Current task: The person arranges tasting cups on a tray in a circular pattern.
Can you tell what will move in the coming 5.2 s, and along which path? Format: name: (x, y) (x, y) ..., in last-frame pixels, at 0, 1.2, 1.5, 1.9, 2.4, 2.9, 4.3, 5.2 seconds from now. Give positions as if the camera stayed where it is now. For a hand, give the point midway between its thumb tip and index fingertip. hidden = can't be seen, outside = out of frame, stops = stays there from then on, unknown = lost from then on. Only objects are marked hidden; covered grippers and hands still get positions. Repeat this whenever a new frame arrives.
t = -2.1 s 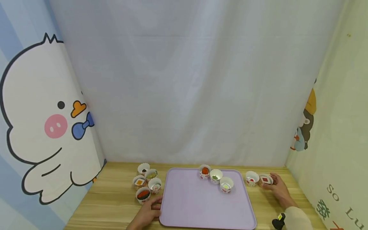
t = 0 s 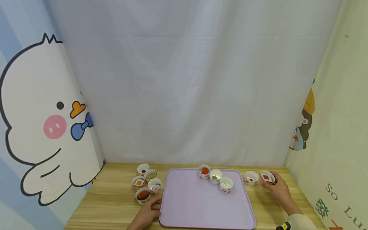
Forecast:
cup with red-centered square sushi: (267, 178) (246, 190) (241, 192) (236, 195) (232, 196) (230, 196) (227, 197) (227, 197)
right hand: (257, 172) (238, 184) (233, 187) (228, 191) (225, 192) (223, 192) (226, 187) (240, 169)

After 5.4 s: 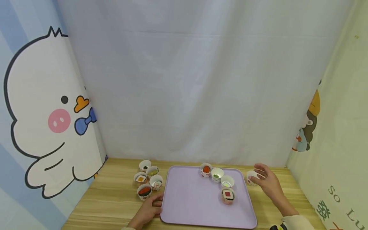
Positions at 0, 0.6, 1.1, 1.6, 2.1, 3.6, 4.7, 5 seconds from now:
right hand: (246, 166) (249, 163) (249, 164) (248, 169) (246, 172) (249, 170) (247, 173) (244, 175)

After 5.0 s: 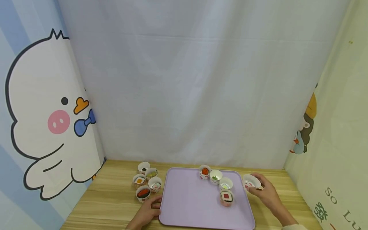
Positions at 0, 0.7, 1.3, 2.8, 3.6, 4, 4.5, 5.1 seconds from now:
white cup with small red piece: (251, 183) (242, 192) (233, 204) (227, 213) (221, 208) stops
right hand: (242, 177) (234, 185) (226, 197) (220, 207) (221, 206) (225, 203) (235, 196) (242, 195)

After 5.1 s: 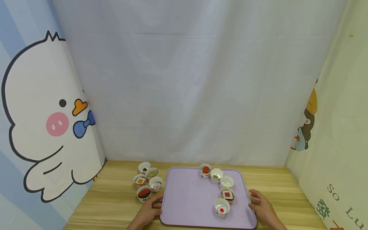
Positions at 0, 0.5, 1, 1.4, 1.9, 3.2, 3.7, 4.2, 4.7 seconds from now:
left hand: (162, 199) (162, 199) (162, 199) (162, 199) (162, 197) (140, 188) (142, 188) (144, 190) (147, 192)

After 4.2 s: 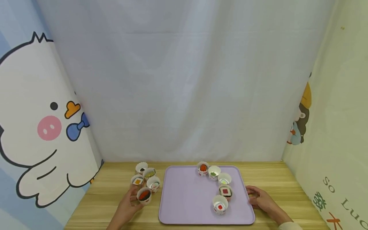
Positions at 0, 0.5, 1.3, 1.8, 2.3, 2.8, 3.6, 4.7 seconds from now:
cup with oblong red roe sushi: (144, 195) (145, 196) (145, 200) (145, 200) (146, 201) (142, 198) (158, 194) (190, 202)
left hand: (142, 191) (145, 192) (144, 196) (147, 195) (148, 197) (145, 193) (160, 189) (191, 198)

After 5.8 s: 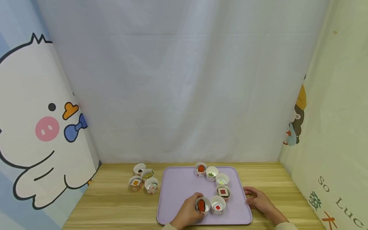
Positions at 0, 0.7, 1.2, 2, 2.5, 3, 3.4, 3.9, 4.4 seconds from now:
left hand: (200, 201) (198, 198) (186, 189) (158, 176) (141, 172) (137, 172) (136, 175) (138, 177) (138, 178)

